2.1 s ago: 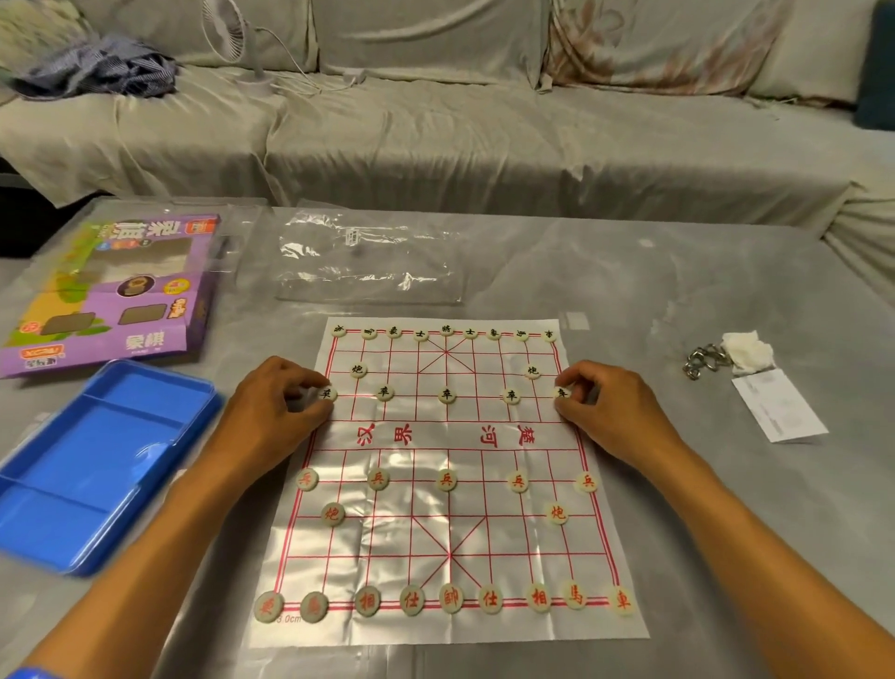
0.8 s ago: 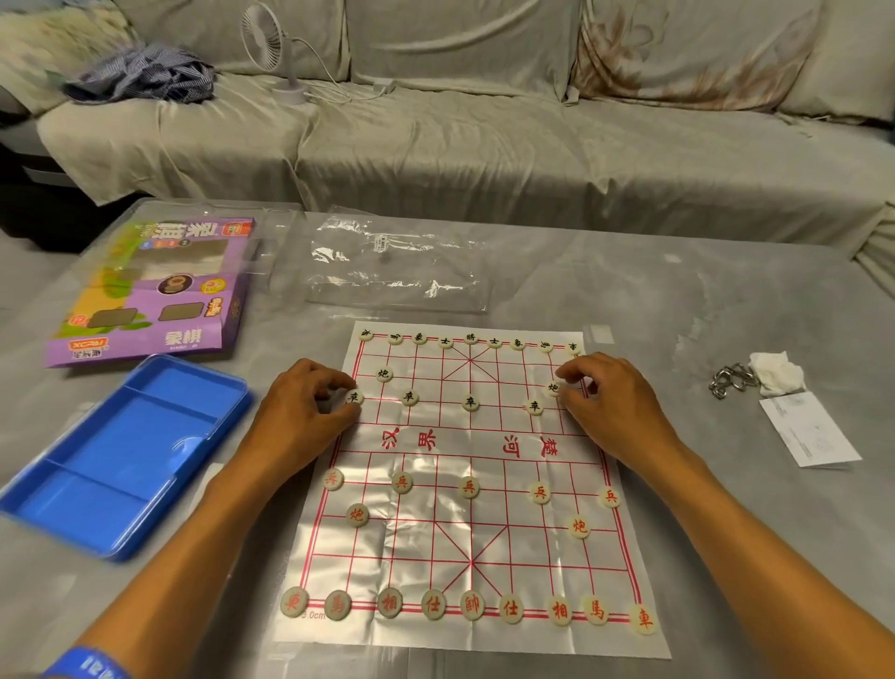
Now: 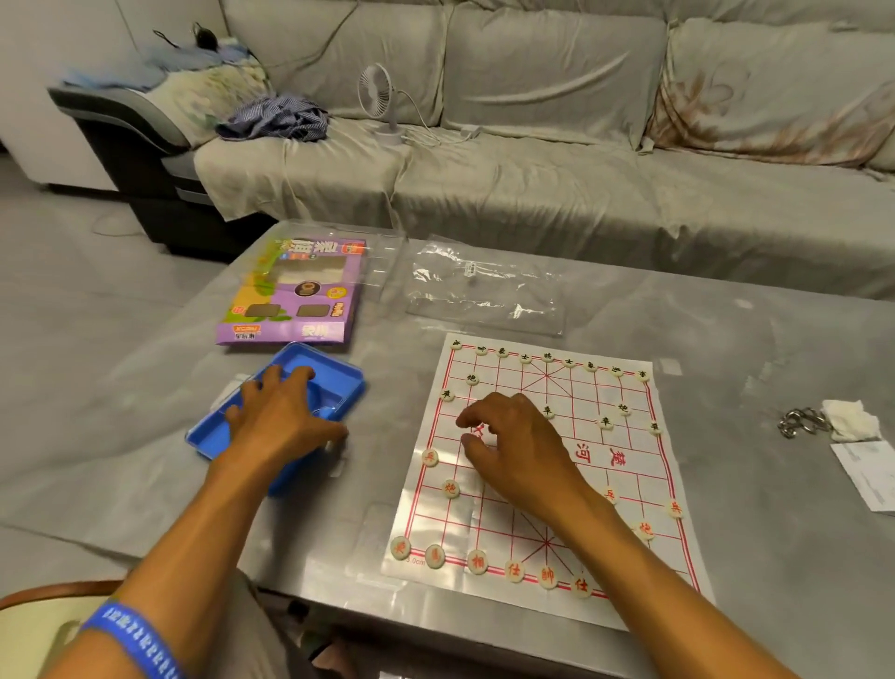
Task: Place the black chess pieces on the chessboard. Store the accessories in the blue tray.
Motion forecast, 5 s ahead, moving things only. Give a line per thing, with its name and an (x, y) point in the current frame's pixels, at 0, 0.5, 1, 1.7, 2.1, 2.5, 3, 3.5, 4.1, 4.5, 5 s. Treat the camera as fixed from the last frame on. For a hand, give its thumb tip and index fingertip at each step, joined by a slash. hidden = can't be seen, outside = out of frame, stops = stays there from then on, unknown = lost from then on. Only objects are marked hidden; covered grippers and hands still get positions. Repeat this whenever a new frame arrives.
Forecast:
blue plastic tray with clear lid: (277, 416) (291, 415) (395, 399) (448, 376) (499, 384) (666, 406) (794, 485) (802, 491) (809, 495) (807, 491) (767, 485)
left hand: (348, 435)/(310, 372) (346, 422)/(293, 355) (426, 435)/(404, 346) (396, 365)/(389, 343) (429, 365)/(441, 341) (587, 377)/(591, 353) (729, 435)/(709, 415) (747, 530)/(756, 441) (742, 520)/(760, 440) (759, 380)/(747, 374) (657, 374)/(649, 345)
right hand: (461, 428)/(455, 412) (431, 433)/(427, 413) (441, 369)/(455, 356) (514, 372)/(529, 362) (571, 381)/(582, 371) (735, 418)/(749, 395) (833, 524)/(847, 494) (803, 527)/(806, 516) (835, 600)/(827, 578) (828, 595)/(824, 584) (893, 436)/(864, 414)

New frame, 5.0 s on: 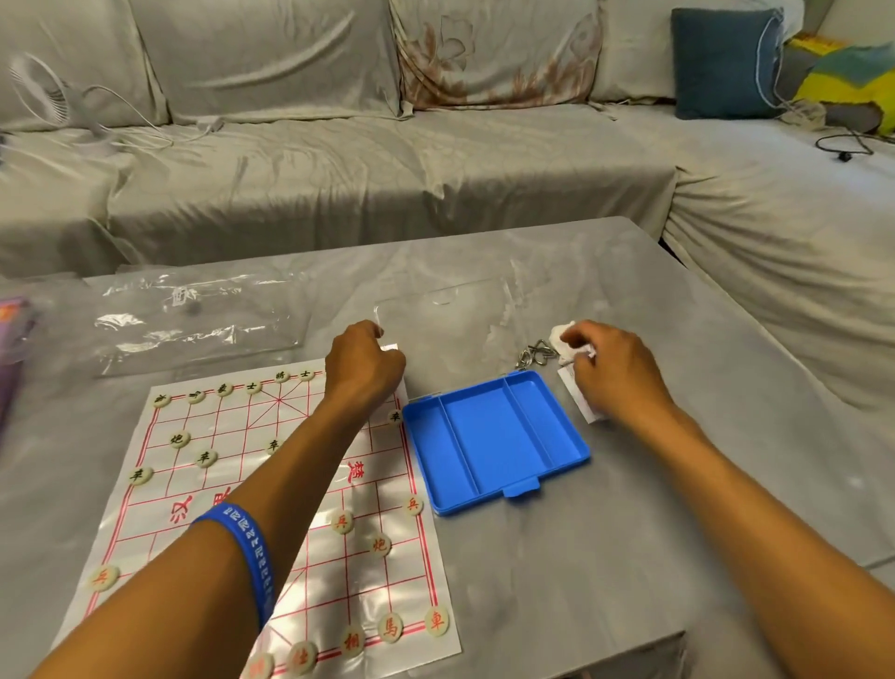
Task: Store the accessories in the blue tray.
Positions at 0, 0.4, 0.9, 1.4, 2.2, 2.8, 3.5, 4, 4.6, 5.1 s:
purple cardboard chess box: (10, 357) (10, 357) (10, 357) (10, 357) outside outside stops
metal ring puzzle: (543, 351) (538, 357) (556, 362) (573, 368) (573, 368) (573, 368) (571, 387) (539, 422) stops
metal ring puzzle: (526, 360) (526, 360) (526, 360) (526, 360) (526, 360) (526, 360) (526, 360) (526, 360) (523, 358) (547, 346)
white paper slip: (578, 393) (591, 413) (608, 411) (626, 410) stops
crumpled white tissue: (565, 339) (576, 332) (614, 335) (586, 341) stops
left hand: (386, 360)/(379, 331) (386, 361)/(370, 323) (395, 377)/(398, 355) (324, 374)/(327, 357) outside (270, 405)/(269, 378) (437, 439)/(441, 412) (435, 435)/(446, 417) (438, 436)/(448, 415) (433, 432)/(446, 410)
right hand: (582, 354)/(562, 340) (530, 363)/(524, 360) (566, 355)/(563, 356) (480, 360)/(467, 357) (228, 418)/(218, 416) (413, 374)/(399, 371) (561, 371)/(564, 375) (550, 365)/(537, 355) (532, 361)/(533, 358) (565, 353)/(572, 363)

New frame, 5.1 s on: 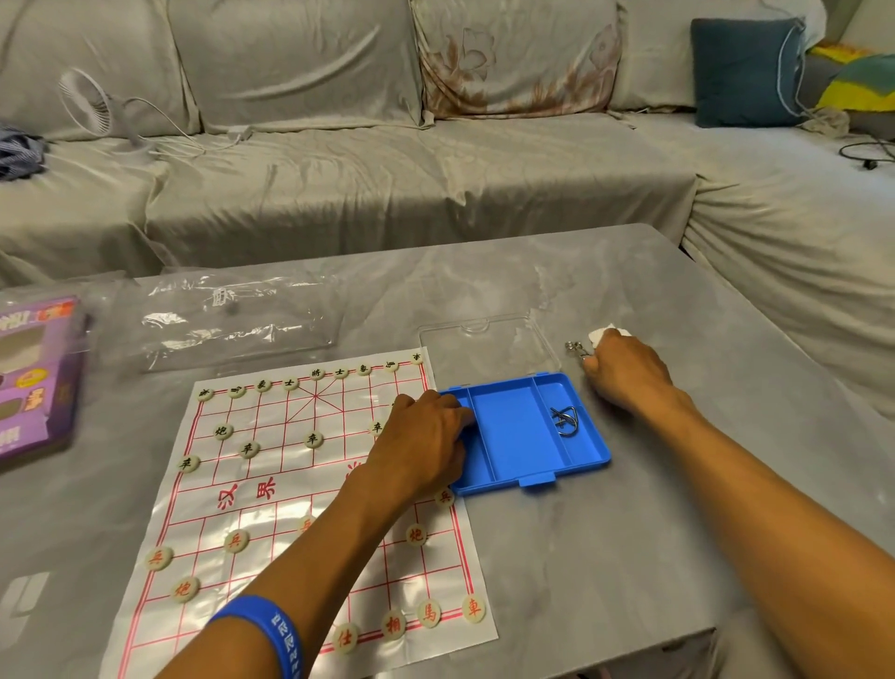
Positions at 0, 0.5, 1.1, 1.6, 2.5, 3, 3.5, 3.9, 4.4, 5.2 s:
metal ring puzzle: (576, 350) (584, 440) (577, 446) (577, 446) (577, 446) (577, 446) (577, 446) (577, 446) hidden hidden
white paper slip: (658, 412) (658, 412) (635, 397) (649, 408) (524, 441) (520, 435) (527, 433) stops
left hand: (468, 431)/(479, 410) (472, 436)/(482, 414) (464, 433)/(477, 418) (445, 401)/(444, 383) (437, 391)/(435, 372) (446, 351)/(438, 325) (445, 395)/(456, 378) (445, 439)/(462, 416) (489, 457)/(495, 439) (503, 484)/(499, 446)
right hand: (594, 357)/(601, 366) (594, 445)/(616, 450) (634, 392)/(638, 379) (646, 416)/(654, 399) (513, 433)/(516, 426) (522, 425)/(510, 417) (643, 367)/(636, 378) (590, 422)/(593, 416) (546, 489)/(535, 442) (567, 436)/(578, 419)

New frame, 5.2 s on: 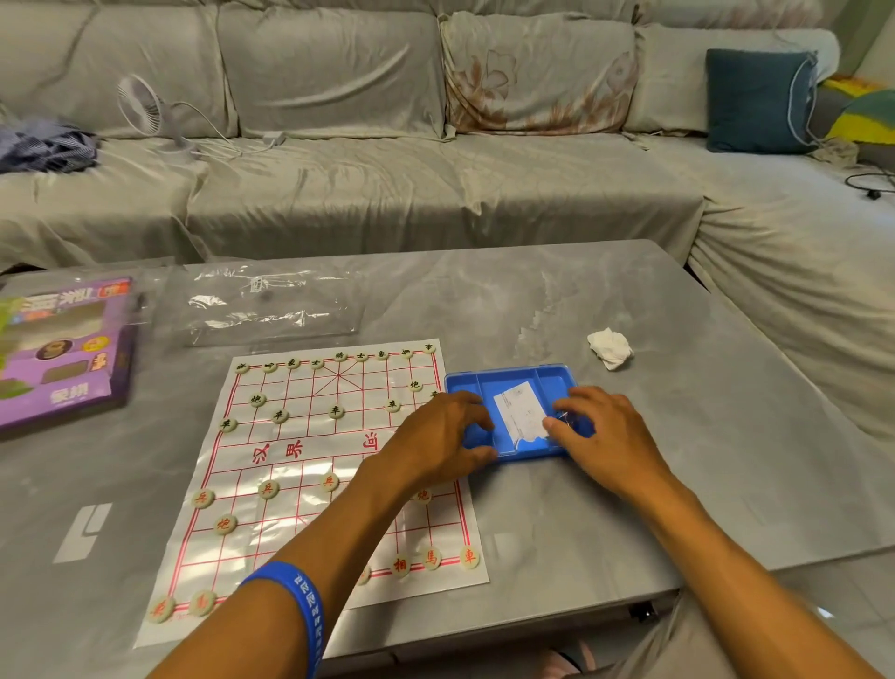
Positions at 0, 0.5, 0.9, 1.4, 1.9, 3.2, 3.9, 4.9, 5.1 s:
blue plastic tray with clear lid: (517, 412) (505, 387) (345, 375) (259, 391) (184, 463) (196, 419) (45, 357) (150, 416) (193, 394)
purple cardboard chess box: (60, 350) (60, 350) (28, 354) (39, 355) outside outside outside outside outside
clear plastic packaging insert: (87, 297) (87, 297) (87, 297) (95, 311) (78, 366) (42, 403) (214, 432) (272, 412) (298, 402)
metal ring puzzle: (565, 416) (551, 387) (411, 375) (330, 388) (275, 447) (286, 416) hidden (254, 435) (281, 421)
metal ring puzzle: hidden (557, 403) (417, 388) (336, 405) (278, 468) (290, 432) hidden (266, 442) (293, 428)
white paper slip: (522, 413) (508, 387) (364, 374) (283, 393) (222, 458) (235, 415) hidden (194, 430) (217, 401)
left hand: (496, 452)/(494, 422) (475, 433)/(475, 399) (93, 412)/(78, 373) outside/(3, 395) (36, 467)/(36, 474) outside outside/(37, 380) (6, 402)/(11, 387) (90, 498)/(68, 440)
right hand: (554, 416)/(566, 403) (544, 376)/(541, 378) (401, 358)/(401, 364) (317, 372)/(321, 374) (260, 433)/(261, 434) (274, 395)/(278, 397) (172, 321)/(209, 303) (250, 397)/(282, 375) (277, 386)/(303, 370)

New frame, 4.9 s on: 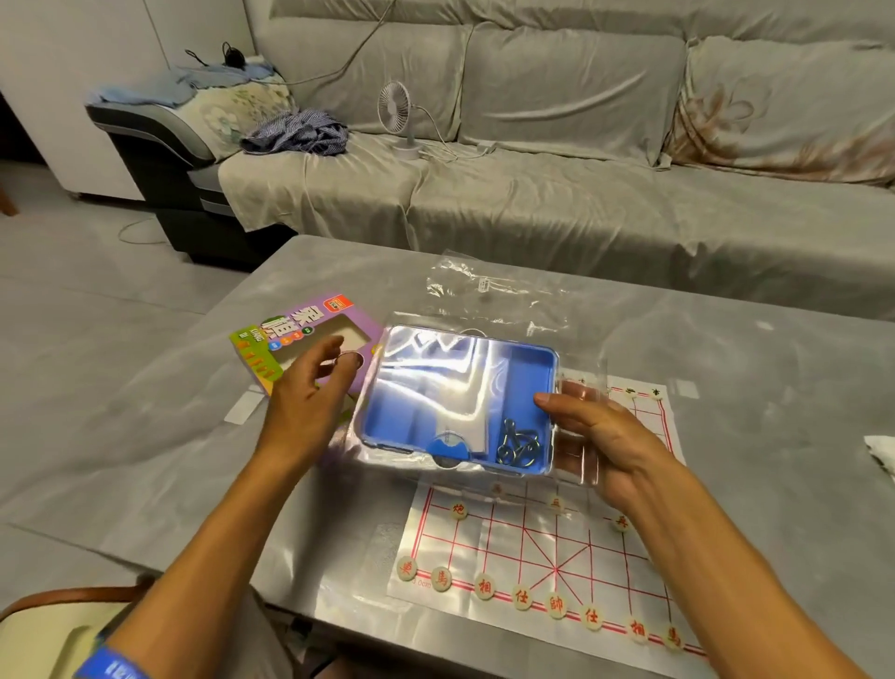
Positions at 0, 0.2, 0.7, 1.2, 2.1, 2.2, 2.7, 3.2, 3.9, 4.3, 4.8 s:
blue plastic tray with clear lid: (459, 399) (496, 390) (525, 387) (509, 396) (455, 409) (455, 413) (450, 391) (458, 384) (365, 386) (295, 420) (281, 425)
purple cardboard chess box: (305, 353) (330, 367) (334, 366) (321, 355) (323, 348) (325, 350) (321, 349) (321, 347) (277, 328) (217, 335) (214, 338)
clear plastic packaging insert: (475, 409) (502, 408) (533, 408) (513, 417) (471, 427) (471, 431) (464, 409) (469, 402) (377, 410) (311, 446) (291, 464)
metal ring puzzle: (513, 440) (541, 435) (566, 434) (547, 442) (507, 444) (508, 446) (491, 424) (496, 416) (364, 426) (291, 463) (286, 472)
metal ring puzzle: (524, 451) (554, 446) (579, 444) (560, 450) (519, 451) (520, 453) (501, 431) (506, 421) (374, 423) (302, 457) (297, 465)
white paper slip: (463, 417) (488, 397) (521, 395) (505, 403) (457, 414) (458, 418) (451, 396) (457, 386) (355, 391) (284, 421) (280, 428)
left hand: (351, 352)/(346, 339) (370, 448)/(355, 390) (341, 457)/(355, 390) (309, 356)/(325, 377) (348, 414)/(338, 336) (346, 419)/(343, 339) (353, 425)/(345, 340) (355, 418)/(352, 338) (286, 388)/(277, 340) (239, 408)/(227, 369) (235, 405)/(226, 370)
right hand: (533, 406)/(545, 389) (563, 404)/(568, 391) (590, 400)/(592, 398) (574, 406)/(577, 405) (524, 405)/(530, 406) (525, 405)/(531, 406) (510, 392)/(519, 392) (555, 385)/(547, 385) (385, 428)/(439, 407) (328, 471)/(359, 459) (305, 444)/(328, 387)

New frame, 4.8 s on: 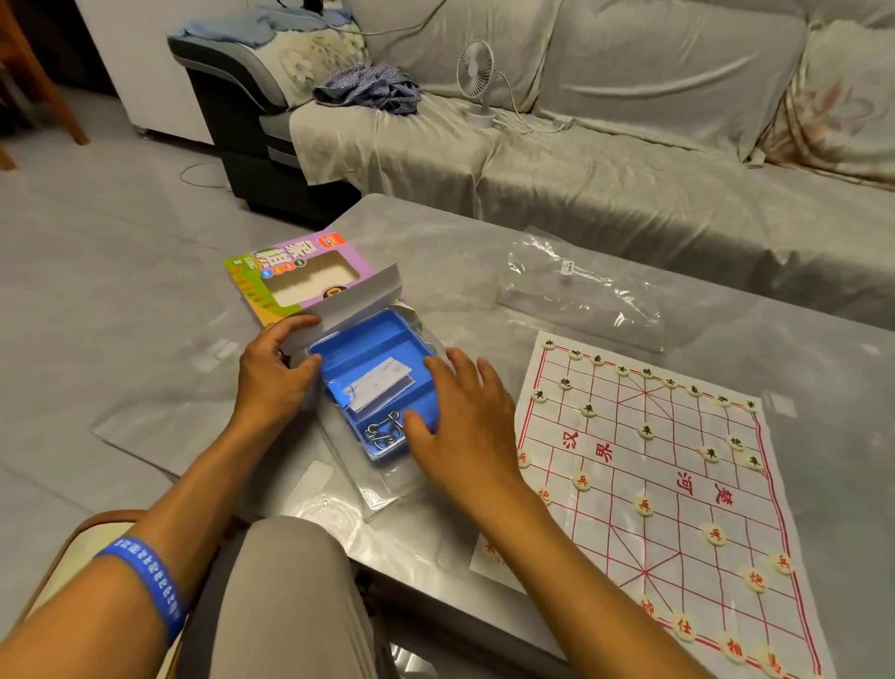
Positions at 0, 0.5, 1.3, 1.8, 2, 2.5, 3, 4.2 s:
blue plastic tray with clear lid: (380, 382) (371, 380) (376, 383) (382, 383) (381, 382) (426, 359) (388, 388) (389, 379)
metal ring puzzle: (382, 430) (376, 433) (371, 433) (371, 432) (368, 427) (456, 407) hidden (377, 334)
metal ring puzzle: (393, 424) (387, 433) (382, 430) (383, 429) (379, 424) (464, 412) hidden hidden
white paper slip: (379, 385) (374, 383) (371, 386) (372, 386) (369, 384) (421, 369) (399, 391) (368, 380)
left hand: (321, 355)/(316, 319) (309, 350)/(312, 315) (307, 347)/(313, 316) (306, 345)/(313, 315) (303, 344)/(310, 315) (305, 352)/(312, 316) stops
right hand: (403, 405)/(427, 350) (382, 395)/(408, 346) (409, 371)/(427, 353) (424, 367)/(428, 372) (415, 362)/(424, 358) (461, 316)/(444, 309) (408, 359)/(425, 313) (334, 390)/(390, 338)

